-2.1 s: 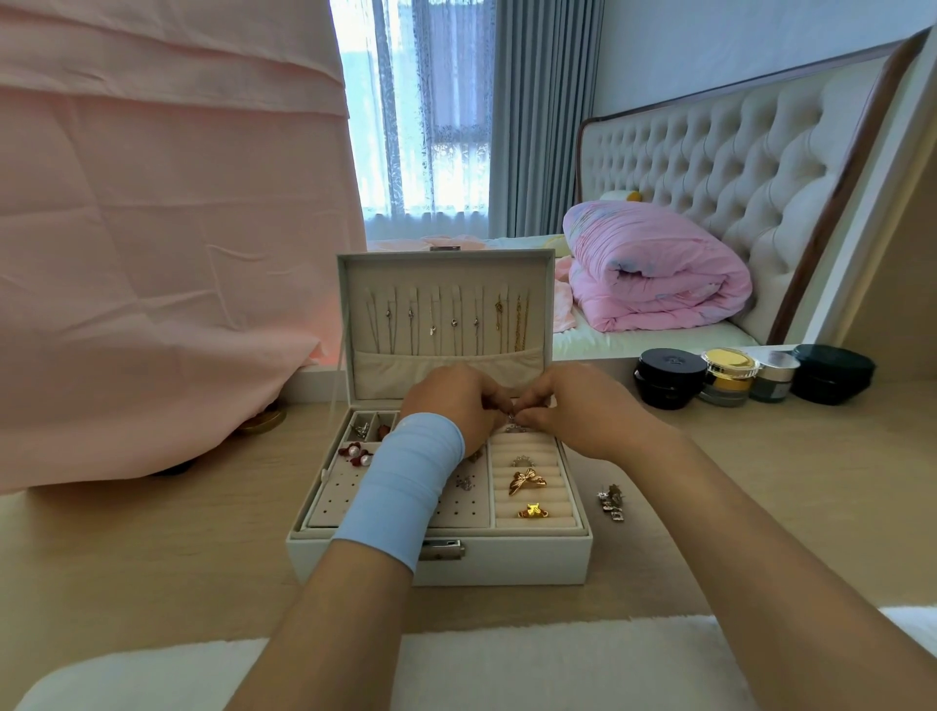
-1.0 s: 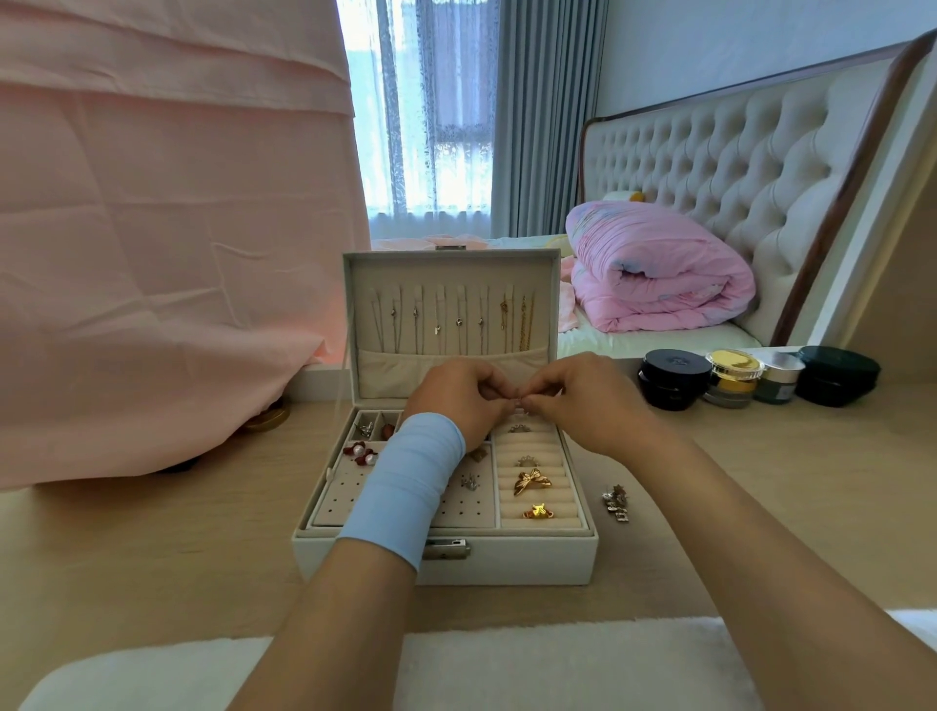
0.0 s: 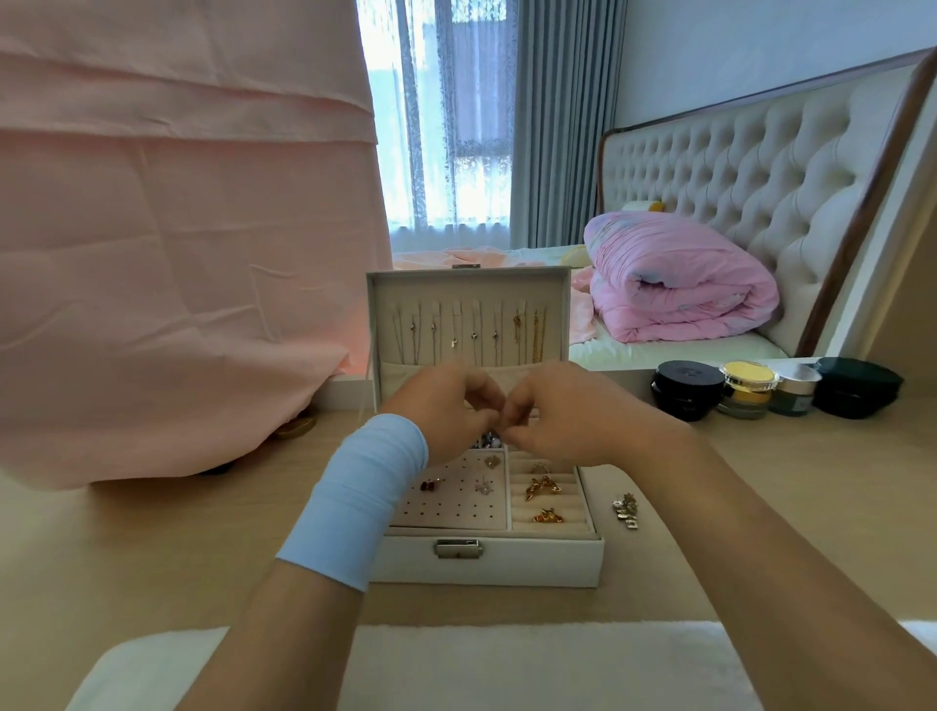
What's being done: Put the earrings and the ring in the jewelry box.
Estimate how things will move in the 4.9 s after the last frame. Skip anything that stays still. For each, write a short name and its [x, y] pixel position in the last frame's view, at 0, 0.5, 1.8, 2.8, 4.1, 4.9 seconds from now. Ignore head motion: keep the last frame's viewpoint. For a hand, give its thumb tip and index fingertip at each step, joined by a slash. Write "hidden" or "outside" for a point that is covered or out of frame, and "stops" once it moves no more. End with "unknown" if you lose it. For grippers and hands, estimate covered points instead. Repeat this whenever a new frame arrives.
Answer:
silver stud earring: [498, 427] [454, 441] [428, 419] [399, 495] [408, 502] [408, 502]
gold stud earring: hidden hidden hidden hidden [640, 511] [617, 443]
left hand: [495, 412]/[511, 408] [450, 436]/[459, 426] [425, 406]/[432, 412] [395, 481]/[404, 474] [618, 447]/[616, 453] [610, 442]/[614, 436]
right hand: [497, 429]/[495, 439] [457, 436]/[451, 441] [437, 396]/[431, 399] [400, 498]/[397, 504] [635, 491]/[624, 492] [624, 455]/[615, 447]

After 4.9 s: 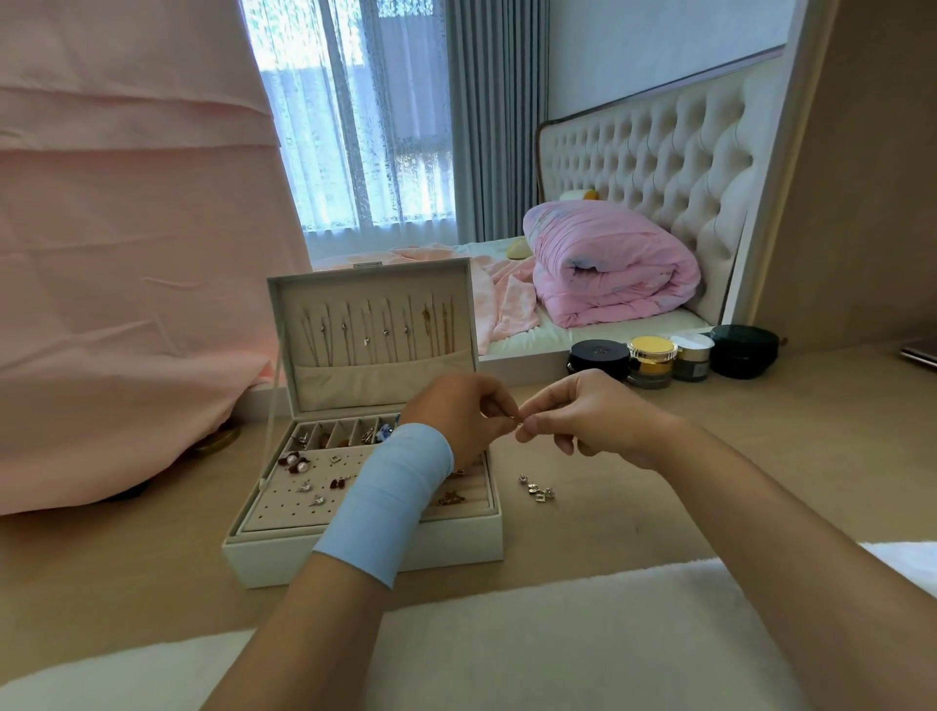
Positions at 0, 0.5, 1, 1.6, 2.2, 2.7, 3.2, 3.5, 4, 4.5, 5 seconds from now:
gold stud earring: [520, 421] hidden hidden hidden hidden [331, 408] [332, 398] [333, 395] [359, 401] [382, 449] [393, 460]
silver stud earring: [523, 481] [520, 476] [461, 417] [348, 427] [348, 455] [359, 460] stops
left hand: [513, 420]/[516, 415] [473, 401]/[493, 401] [363, 423]/[375, 422] [310, 414]/[316, 407] [321, 418]/[335, 411] [329, 415]/[327, 408] [325, 394]/[333, 386] [326, 395]/[338, 381] [356, 400]/[355, 390] [361, 446]/[375, 437] [367, 444]/[383, 440]
right hand: [527, 431]/[519, 425] [513, 470]/[516, 471] [466, 425]/[454, 414] [354, 424]/[342, 423] [346, 449]/[332, 448] [336, 414]/[319, 406] [328, 404]/[314, 383] [328, 403]/[312, 380] [353, 404]/[349, 399] [375, 444]/[377, 437] [392, 425]/[387, 435]

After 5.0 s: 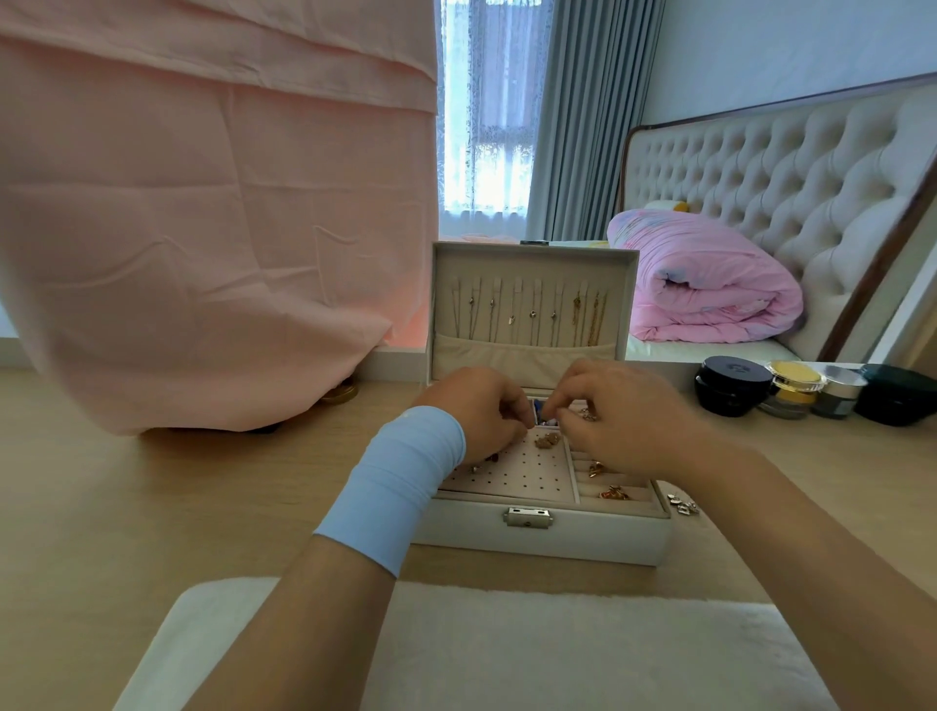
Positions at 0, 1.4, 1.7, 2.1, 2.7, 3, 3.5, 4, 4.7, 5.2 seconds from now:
silver stud earring: hidden [678, 500] [690, 505] [685, 440] hidden hidden hidden [526, 474] stops
red stud earring: hidden [688, 510] [688, 510] [688, 510] [688, 510] [677, 504] [643, 414] [534, 408] [496, 388] [538, 406]
left hand: [521, 423]/[535, 422] [648, 422]/[655, 425] [681, 456]/[680, 455] [705, 457]/[694, 444] [672, 426]/[672, 424] [666, 425]/[666, 422] [559, 422]/[564, 418] [539, 440]/[535, 437] [503, 388]/[495, 393] [539, 471]/[542, 463]
right hand: [553, 408]/[540, 418] [680, 492]/[660, 468] [692, 510]/[684, 502] [683, 445]/[676, 421] [662, 485]/[667, 495] [669, 501]/[665, 499] [643, 412]/[637, 416] [531, 417]/[525, 402] [494, 388]/[491, 379] [534, 405]/[533, 404]

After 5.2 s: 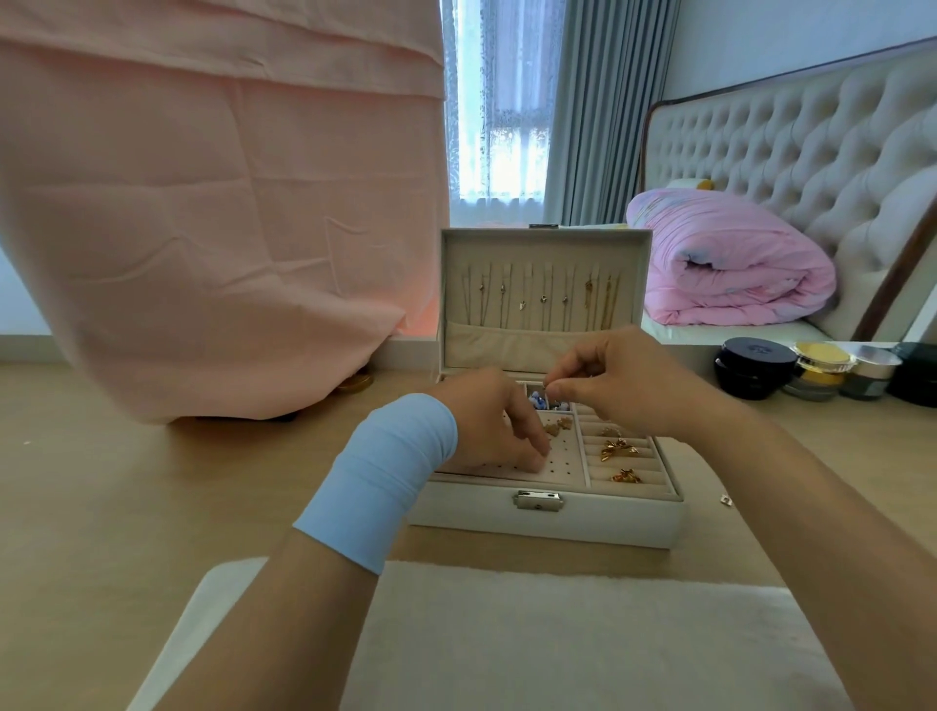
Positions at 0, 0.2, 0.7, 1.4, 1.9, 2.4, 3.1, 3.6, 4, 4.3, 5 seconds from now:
silver stud earring: [537, 459] [534, 439] [524, 411] [510, 369] [521, 349] [526, 401] [522, 413] [534, 420] stops
red stud earring: [548, 390] [543, 398] [513, 449] [517, 456] stops
silver stud earring: [726, 501] [726, 501] [726, 501] [726, 501] [726, 501] [726, 501] [726, 501] [726, 501] [726, 501] [739, 504] [721, 393]
left hand: [549, 454]/[552, 447] [536, 439]/[541, 434] [488, 385]/[498, 379] [509, 379]/[506, 348] [517, 348]/[515, 342] [519, 401]/[526, 406] [518, 410]/[520, 413] [507, 398]/[519, 401] [649, 390]/[655, 393] [737, 452]/[734, 454] [718, 398]/[714, 382]
right hand: [544, 389]/[543, 388] [540, 397]/[539, 396] [511, 445]/[511, 447] [509, 383]/[490, 361] [527, 355]/[511, 343] [530, 387]/[520, 390] [530, 400]/[524, 407] [544, 381]/[529, 390] [689, 419]/[673, 418] [734, 506]/[713, 481] [711, 383]/[702, 392]

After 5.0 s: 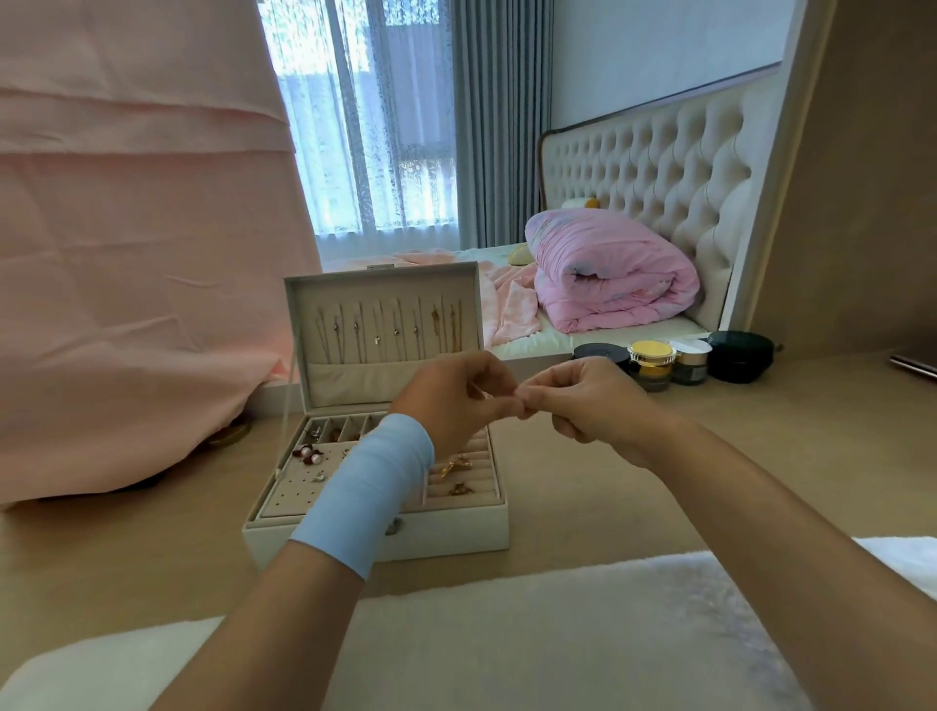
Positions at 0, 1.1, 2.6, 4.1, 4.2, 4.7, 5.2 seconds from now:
white jewelry box: [381, 462] [381, 462] [381, 462] [382, 469] [384, 467] [381, 463] [378, 486]
silver stud earring: [521, 402] [306, 389] [343, 450] [360, 461] [360, 461] [360, 461] hidden
left hand: [523, 405]/[518, 392] [315, 388]/[319, 383] [335, 448]/[356, 441] [304, 347]/[261, 330] [303, 311]/[256, 287] [272, 297]/[249, 262] [298, 489]/[299, 436]
right hand: [519, 393]/[515, 402] [321, 392]/[319, 382] [343, 445]/[348, 448] [461, 382]/[480, 346] [459, 354]/[483, 300] [459, 323]/[478, 248] [501, 478]/[485, 430]

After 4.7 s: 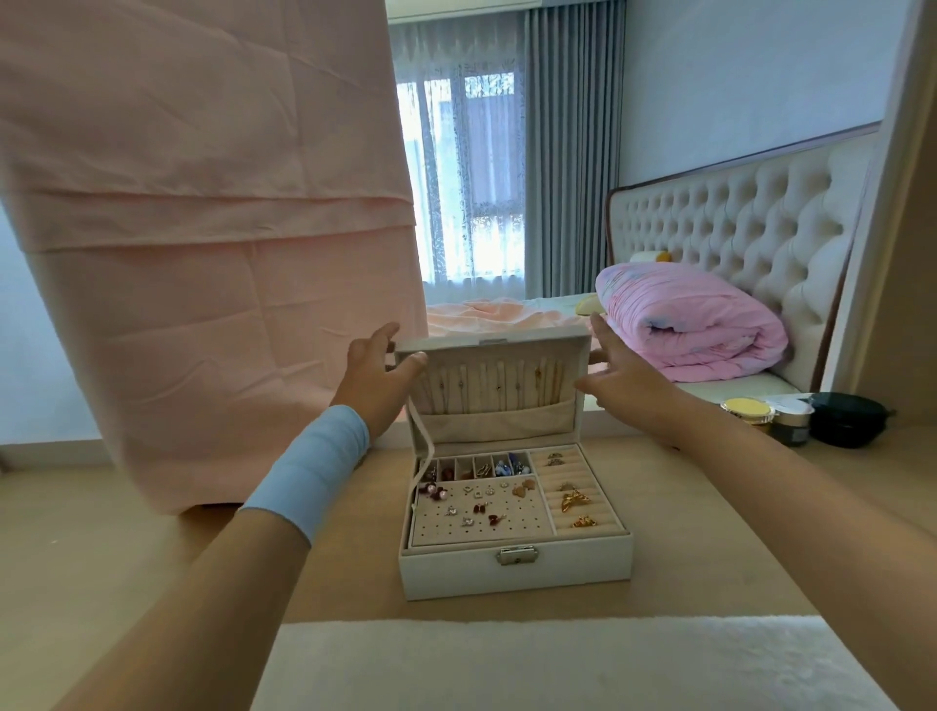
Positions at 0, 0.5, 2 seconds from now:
white jewelry box: [509, 497] [515, 516] [424, 460]
left hand: [421, 350]/[400, 321] [442, 513]/[440, 468] [376, 476]/[382, 439]
right hand: [571, 377]/[588, 312] [614, 521]/[600, 475] [484, 480]/[479, 431]

